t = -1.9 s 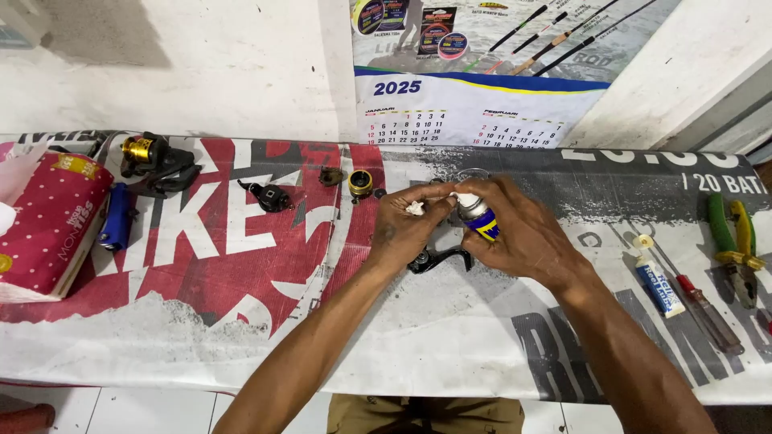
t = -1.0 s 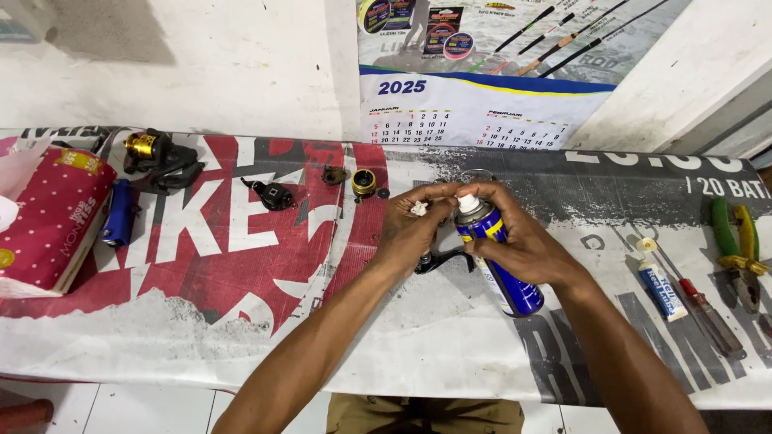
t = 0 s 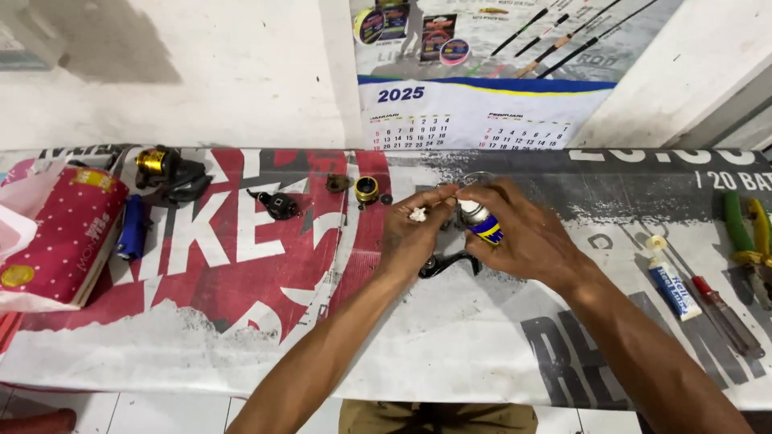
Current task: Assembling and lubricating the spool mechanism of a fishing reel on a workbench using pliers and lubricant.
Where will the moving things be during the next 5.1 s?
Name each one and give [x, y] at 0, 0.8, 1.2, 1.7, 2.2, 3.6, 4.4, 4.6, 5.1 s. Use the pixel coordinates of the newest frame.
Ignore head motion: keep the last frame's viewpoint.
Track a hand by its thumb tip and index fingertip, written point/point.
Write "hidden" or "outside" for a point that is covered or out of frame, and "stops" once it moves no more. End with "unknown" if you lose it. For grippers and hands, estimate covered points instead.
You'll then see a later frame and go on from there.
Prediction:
blue WD-40 spray can: [485, 228] [487, 228] [486, 226] [487, 227] [485, 227] [663, 188] [491, 231] [481, 230] [481, 230]
crumpled white tissue wad: [417, 215] [421, 216] [420, 216] [421, 216] [422, 217] [440, 220] [424, 215] stops
small metal reel bearing: [455, 199] [459, 203] [459, 203] [459, 204] [460, 206] [472, 203] [461, 199] [456, 205] [457, 204]
left hand: [459, 202]/[458, 189] [458, 203]/[457, 188] [455, 208]/[457, 190] [458, 209]/[459, 191] [462, 207]/[459, 190] [474, 210]/[478, 198] [462, 201]/[461, 191] [458, 206]/[460, 192] [461, 208]/[463, 195]
right hand: [467, 240]/[460, 193] [470, 236]/[462, 194] [469, 234]/[461, 193] [470, 234]/[463, 195] [474, 232]/[458, 197] [658, 157]/[721, 136] [472, 237]/[473, 194] [463, 240]/[461, 197] [463, 239]/[460, 199]

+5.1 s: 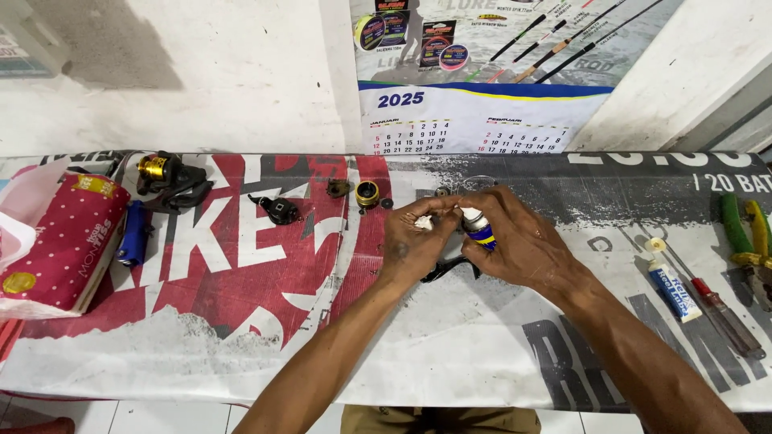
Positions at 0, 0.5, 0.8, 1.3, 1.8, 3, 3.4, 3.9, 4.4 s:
blue WD-40 spray can: [481, 234] [482, 234] [482, 234] [482, 234] [622, 183] [702, 196] stops
crumpled white tissue wad: [423, 222] [424, 220] [427, 219] [425, 220] [424, 219] [413, 206] [391, 224] [398, 247] [402, 252]
small metal reel bearing: [457, 207] [458, 208] [460, 211] [459, 211] [456, 212] [447, 195] [429, 208] stops
left hand: [462, 212]/[463, 199] [458, 212]/[464, 202] [458, 218]/[461, 207] [456, 215]/[461, 204] [457, 214]/[458, 206] [447, 197]/[446, 192] [425, 219]/[425, 206] [398, 211]/[431, 211] [391, 222]/[433, 227]
right hand: [463, 243]/[460, 203] [466, 242]/[460, 202] [465, 241]/[460, 200] [467, 240]/[459, 202] [595, 163]/[641, 115] [459, 215]/[456, 188] [437, 214]/[433, 196] [438, 221]/[437, 203] [438, 211]/[433, 196]

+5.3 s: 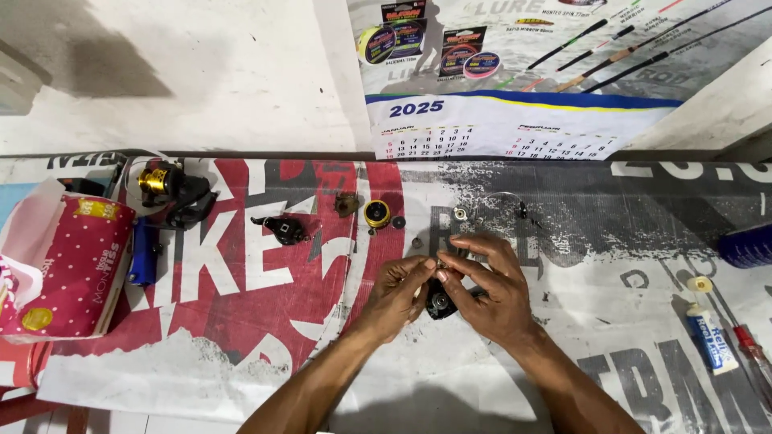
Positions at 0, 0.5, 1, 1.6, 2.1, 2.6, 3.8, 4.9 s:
small metal reel bearing: [438, 265] [447, 270] [454, 279] [451, 262] [452, 254] [454, 255] [454, 267] [447, 265]
left hand: [428, 263]/[445, 271] [443, 265]/[449, 283] [442, 276]/[452, 264] [445, 270]/[450, 250] [434, 278]/[450, 259] [423, 274]/[450, 249] [444, 272]/[453, 257] [435, 291]/[405, 228]
right hand: [445, 269]/[440, 251] [451, 274]/[455, 253] [456, 280]/[463, 239] [451, 269]/[455, 248] [456, 263]/[458, 248] [453, 265]/[459, 242] [453, 271]/[460, 246] [452, 268]/[449, 255]

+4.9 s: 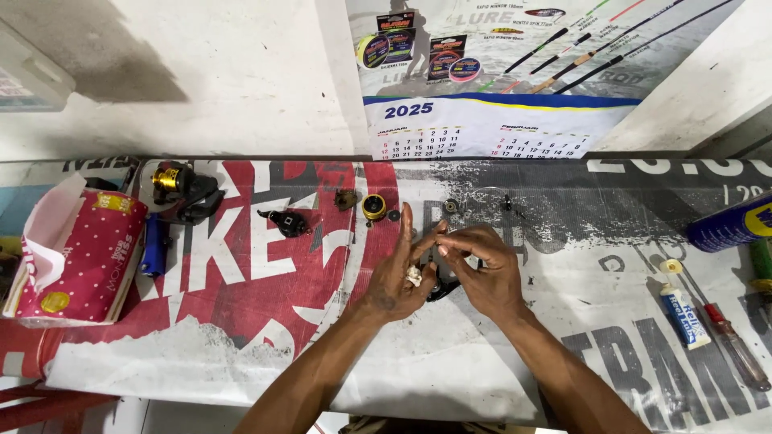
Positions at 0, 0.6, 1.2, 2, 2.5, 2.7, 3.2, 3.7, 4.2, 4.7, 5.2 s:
crumpled white tissue wad: [413, 275] [414, 277] [410, 272] [415, 277] [425, 281] [420, 278] [415, 272] [409, 267] [389, 249] [397, 247] [405, 245]
small metal reel bearing: [438, 244] [455, 238] [446, 242] [447, 263] [451, 263] [452, 260] [450, 251] [442, 249] [413, 230] [400, 222] hidden
left hand: [428, 269]/[399, 208] [426, 267]/[430, 219] [442, 260]/[445, 228] [448, 263]/[445, 242] [442, 266]/[453, 252] [438, 260]/[451, 246] [440, 258]/[446, 243] [436, 252]/[444, 239] [416, 239]/[414, 220] [396, 223]/[406, 229] [425, 252]/[423, 258]
right hand: [443, 248]/[440, 236] [455, 237]/[462, 220] [446, 248]/[449, 224] [453, 264]/[458, 233] [458, 260]/[462, 233] [453, 261]/[463, 230] [451, 254]/[466, 229] [449, 249]/[460, 221] [488, 218]/[486, 192] [561, 196]/[562, 175] [473, 282]/[450, 274]

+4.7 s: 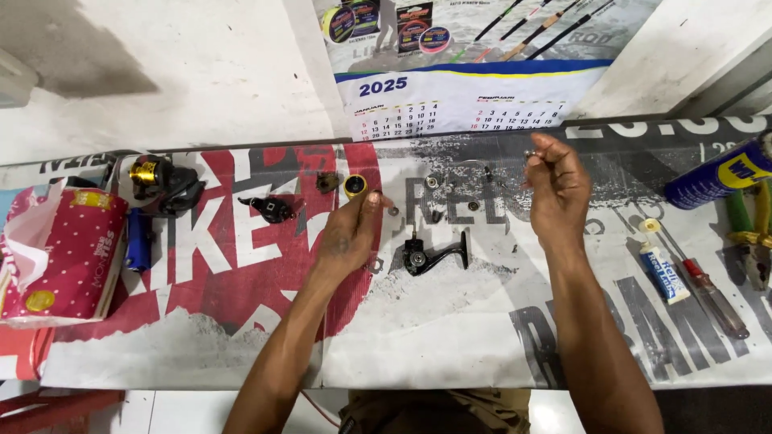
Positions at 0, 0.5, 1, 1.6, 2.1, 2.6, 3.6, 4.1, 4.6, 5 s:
crumpled white tissue wad: [378, 223] [386, 221] [398, 221] [402, 208] [405, 208] [407, 200] [404, 188] [406, 171] [365, 158] [369, 170]
small metal reel bearing: [378, 198] hidden hidden hidden hidden hidden hidden [452, 171] [419, 142] [426, 151]
left hand: [373, 198]/[385, 205] [406, 227]/[406, 234] [421, 232]/[408, 236] [424, 221]/[412, 229] [421, 218]/[412, 232] [425, 218]/[417, 221] [421, 200]/[419, 207] [445, 163]/[456, 159] [423, 159]/[407, 146] [426, 162]/[415, 150]
right hand: [534, 161]/[534, 140] [452, 251]/[428, 245] [445, 273]/[412, 264] [444, 273]/[413, 262] [445, 275]/[414, 261] [446, 277]/[415, 266] [443, 271]/[414, 259] [481, 190]/[472, 159] [440, 144]/[423, 124] [444, 153]/[431, 134]

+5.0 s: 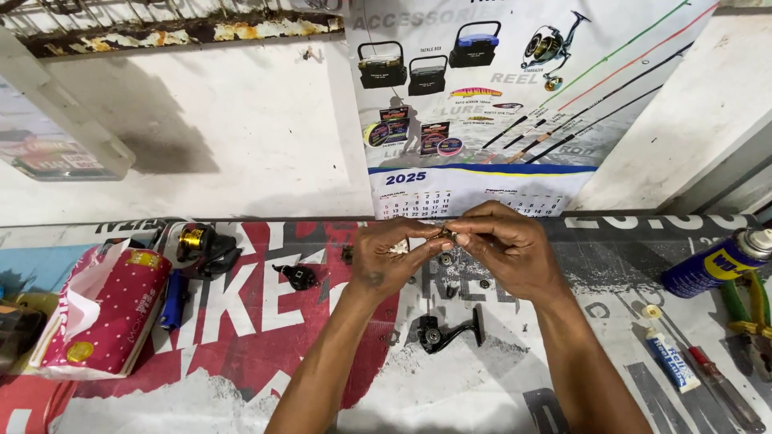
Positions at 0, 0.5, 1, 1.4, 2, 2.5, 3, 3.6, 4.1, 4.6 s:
crumpled white tissue wad: [399, 247] [402, 249] [408, 290] [411, 307] stops
small metal reel bearing: [446, 234] [448, 227] [444, 269] [444, 287] [445, 291] [445, 294] stops
left hand: [446, 243]/[437, 233] [444, 237]/[438, 229] [431, 275]/[440, 274] [437, 293]/[442, 285] [440, 295]/[436, 269] [440, 296]/[446, 291] stops
right hand: [461, 237]/[451, 221] [461, 231]/[455, 218] [454, 278]/[446, 257] [453, 293]/[446, 275] [453, 295]/[448, 279] [449, 297]/[446, 281] [443, 301]/[449, 289] [443, 304]/[448, 280] [444, 303]/[454, 276] [446, 304]/[454, 276]

